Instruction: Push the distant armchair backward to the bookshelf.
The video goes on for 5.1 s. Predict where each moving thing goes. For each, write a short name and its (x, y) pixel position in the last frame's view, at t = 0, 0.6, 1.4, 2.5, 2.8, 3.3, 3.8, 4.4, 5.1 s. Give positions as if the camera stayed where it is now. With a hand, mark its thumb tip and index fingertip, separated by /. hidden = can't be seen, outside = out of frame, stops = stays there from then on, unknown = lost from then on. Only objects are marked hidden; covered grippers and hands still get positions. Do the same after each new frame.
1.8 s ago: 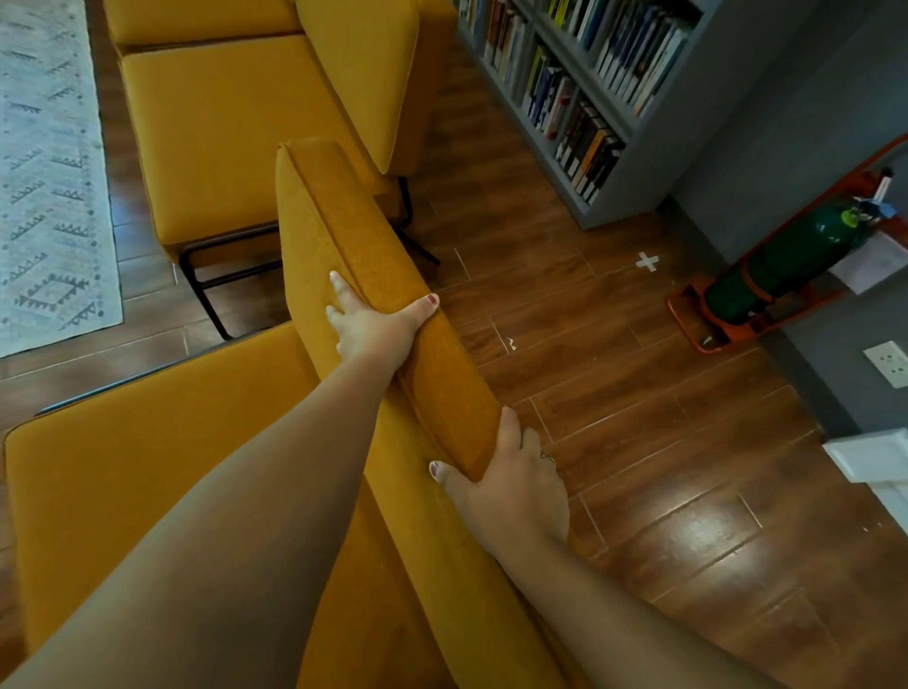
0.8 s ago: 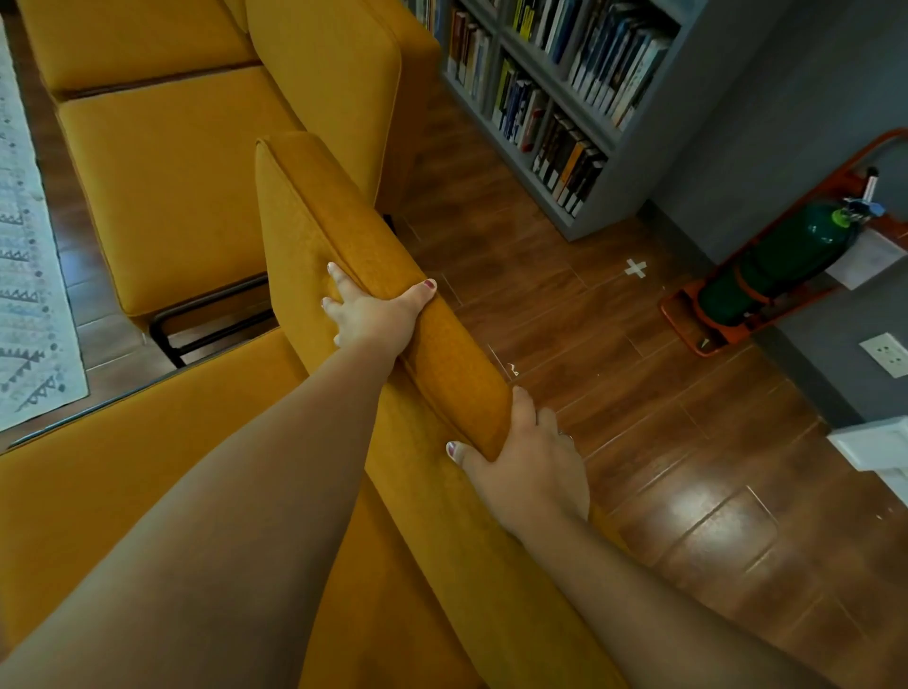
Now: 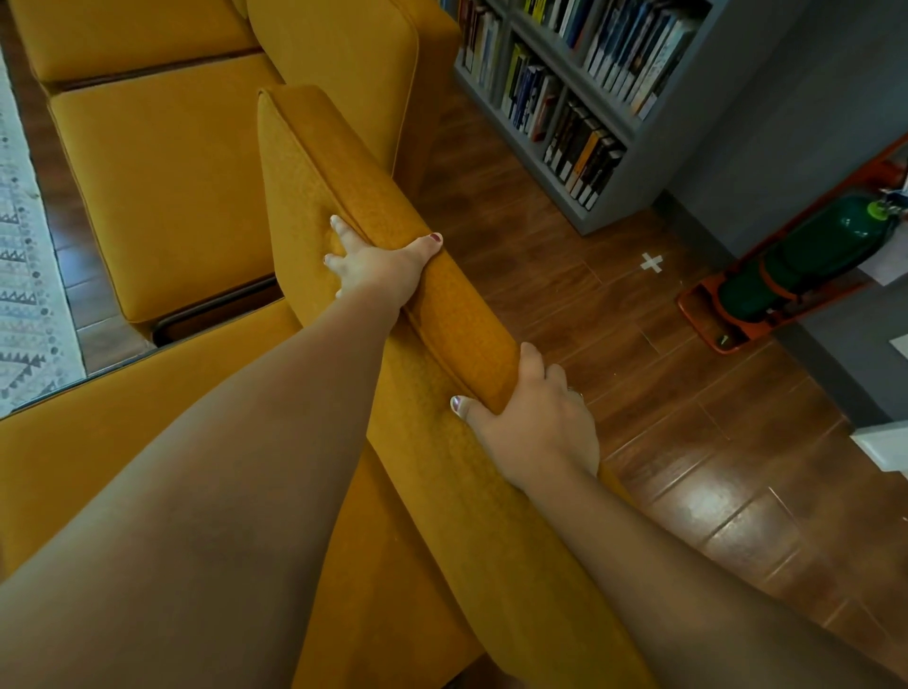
mustard yellow armchair: (340, 412) (339, 398) (336, 447) (372, 441) stops
left hand: (438, 230)/(326, 220) (429, 208)/(321, 196) (407, 283)/(351, 300) outside outside outside outside outside outside
right hand: (453, 390)/(527, 330) (444, 360)/(517, 303) (444, 365)/(507, 304) outside outside outside outside/(8, 644) outside (52, 492)/(147, 457)

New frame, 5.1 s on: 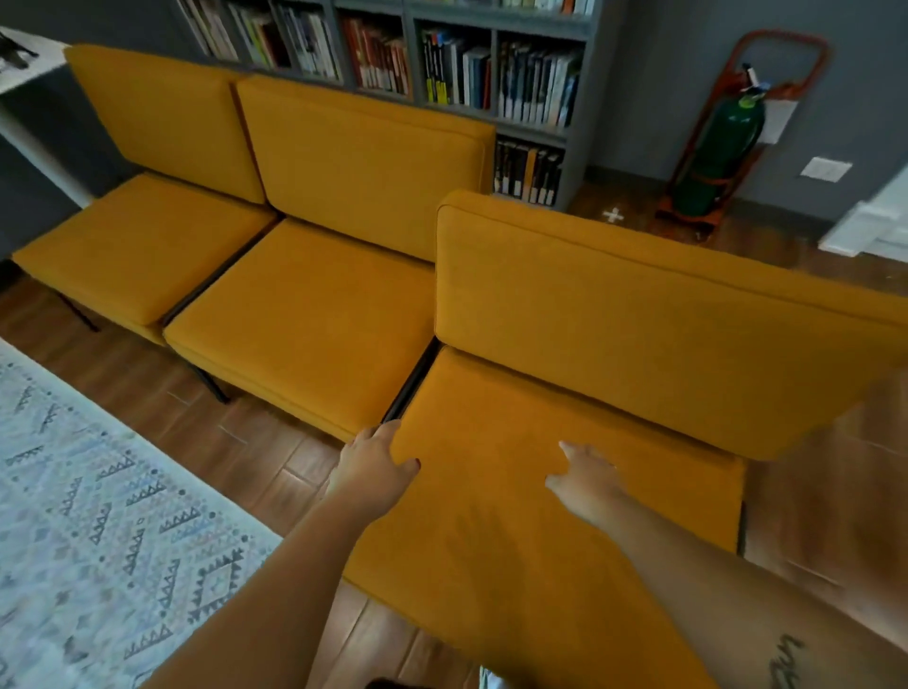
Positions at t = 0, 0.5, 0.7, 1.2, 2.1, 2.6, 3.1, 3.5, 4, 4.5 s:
mustard yellow armchair: (575, 419) (575, 419) (575, 419) (575, 421) (584, 410) (587, 402) (588, 390) (594, 381) (597, 371) (598, 363)
left hand: (418, 455)/(396, 414) (473, 343)/(466, 312) (490, 309)/(487, 281) (532, 261)/(543, 203) (538, 249)/(556, 183) (545, 240)/(562, 174) (551, 229)/(567, 165) (557, 219)/(573, 156) (561, 209)/(578, 147) (567, 198)/(584, 137)
right hand: (547, 473)/(561, 436) (552, 380)/(576, 356) (562, 344)/(593, 323) (606, 282)/(655, 241) (621, 273)/(663, 211) (626, 260)/(668, 201) (630, 249)/(671, 192) (636, 237)/(675, 182) (641, 225)/(677, 171) (644, 215)/(682, 161)

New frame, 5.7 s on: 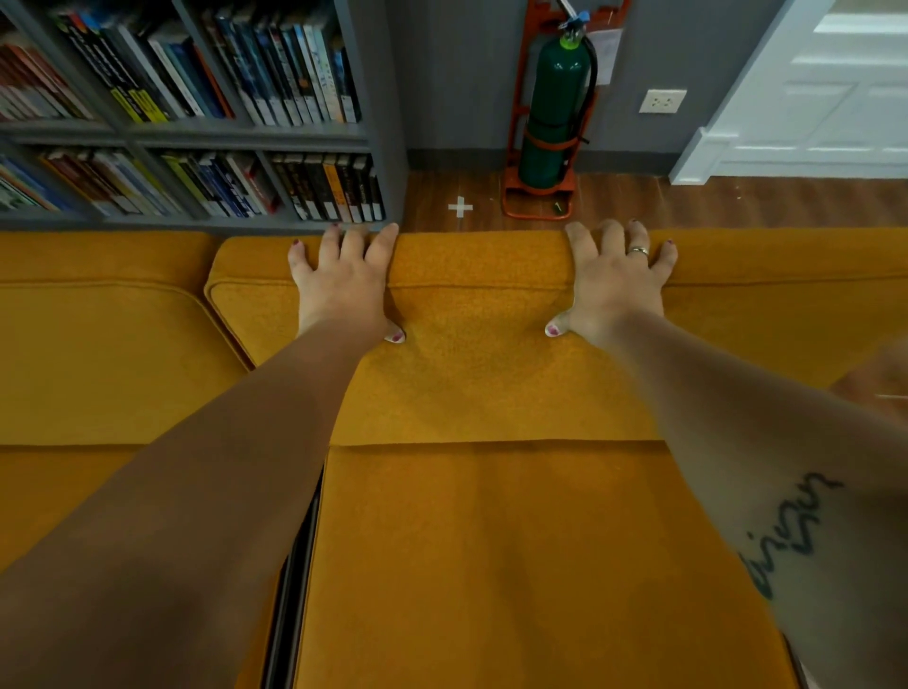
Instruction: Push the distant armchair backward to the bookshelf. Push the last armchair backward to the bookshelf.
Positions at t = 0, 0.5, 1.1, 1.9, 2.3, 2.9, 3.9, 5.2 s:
mustard yellow armchair: (525, 452) (516, 451) (527, 450) (534, 451) (539, 449) (540, 449) (563, 428) (563, 428)
left hand: (404, 329)/(388, 214) (401, 332)/(384, 214) (331, 334)/(325, 225) (250, 330)/(239, 229) (253, 322)/(238, 213) (255, 311)/(237, 210) (245, 371)/(218, 264) unknown
right hand: (542, 325)/(572, 216) (545, 325)/(571, 218) (547, 339)/(576, 218) (326, 332)/(331, 217) (326, 329)/(332, 214) (329, 326)/(332, 211) (434, 443)/(479, 362) unknown

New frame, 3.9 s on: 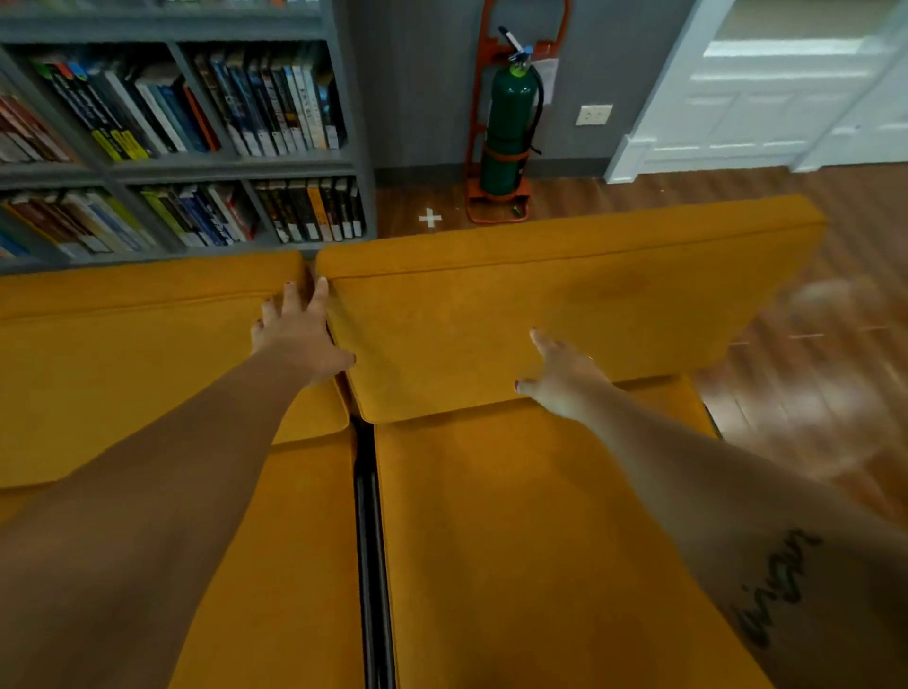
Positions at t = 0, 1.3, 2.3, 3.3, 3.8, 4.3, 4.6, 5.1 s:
left hand: (355, 353)/(321, 272) outside outside outside outside outside outside outside
right hand: (515, 382)/(533, 322) outside outside outside outside outside outside outside

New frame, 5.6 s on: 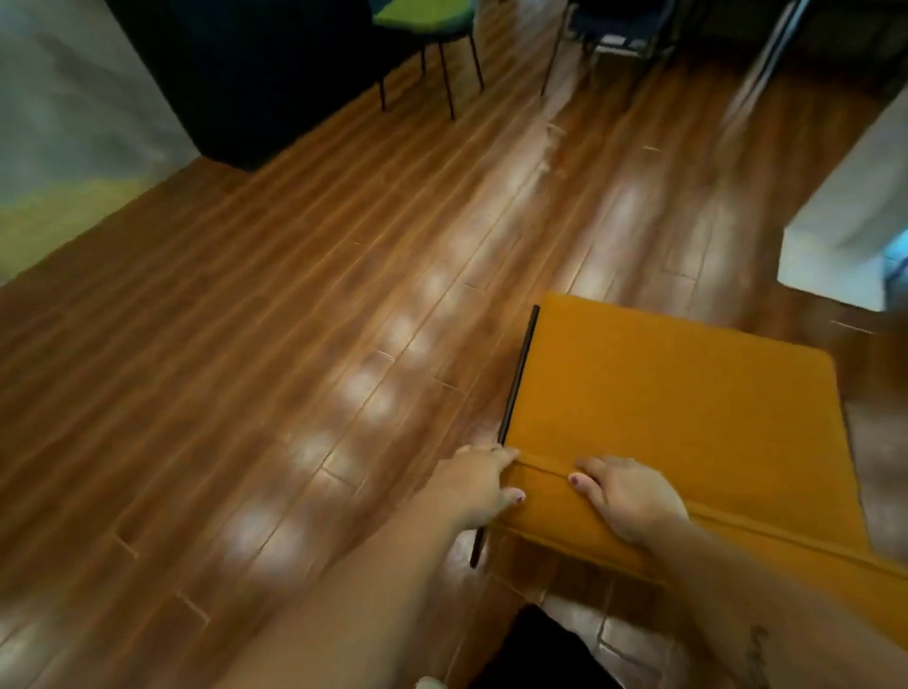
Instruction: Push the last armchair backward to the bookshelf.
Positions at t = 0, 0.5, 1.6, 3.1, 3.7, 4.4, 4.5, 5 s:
mustard yellow armchair: (681, 455) (677, 477) (651, 482) (653, 485) (653, 485) (628, 469) stops
left hand: (527, 488)/(519, 441) (541, 495)/(552, 452) (528, 361)/(556, 357) (570, 255)/(592, 269) (554, 297)/(574, 302) (565, 329)/(595, 321) stops
right hand: (567, 470)/(570, 461) (567, 470)/(580, 466) (621, 479)/(684, 544) (537, 324)/(551, 364) (538, 344)/(552, 373) (560, 349)/(568, 378) stops

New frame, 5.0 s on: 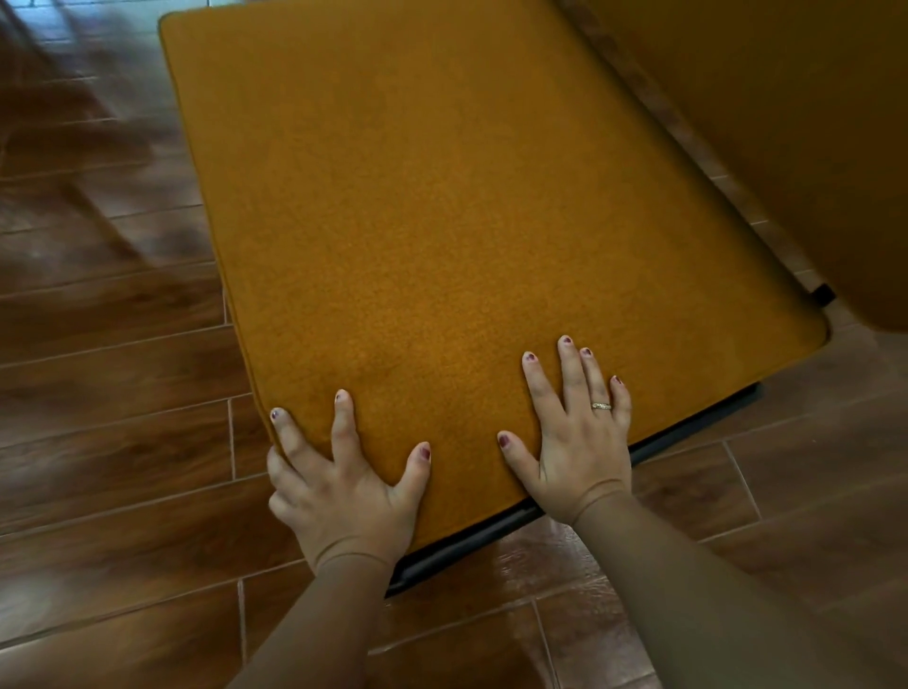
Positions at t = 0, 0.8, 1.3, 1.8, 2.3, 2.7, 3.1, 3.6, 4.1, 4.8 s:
mustard yellow armchair: (553, 220) (542, 168) (536, 121) (530, 100) (530, 94) (527, 94) (527, 73) (529, 63) (525, 41) (525, 19)
left hand: (423, 433)/(344, 398) (399, 344)/(332, 307) (384, 252)/(320, 215) (382, 215)/(320, 184) (427, 237)/(362, 210) (421, 213)/(362, 174) (414, 186)/(359, 161) (417, 135)/(365, 107) (417, 96)/(367, 73) (418, 58)/(372, 40)
right hand: (502, 418)/(533, 357) (481, 338)/(514, 288) (461, 255)/(494, 222) (452, 225)/(485, 193) (457, 218)/(481, 185) (508, 189)/(532, 157) (498, 168)/(525, 145) (497, 122)/(523, 102) (493, 89)/(520, 72) (492, 53)/(517, 41)

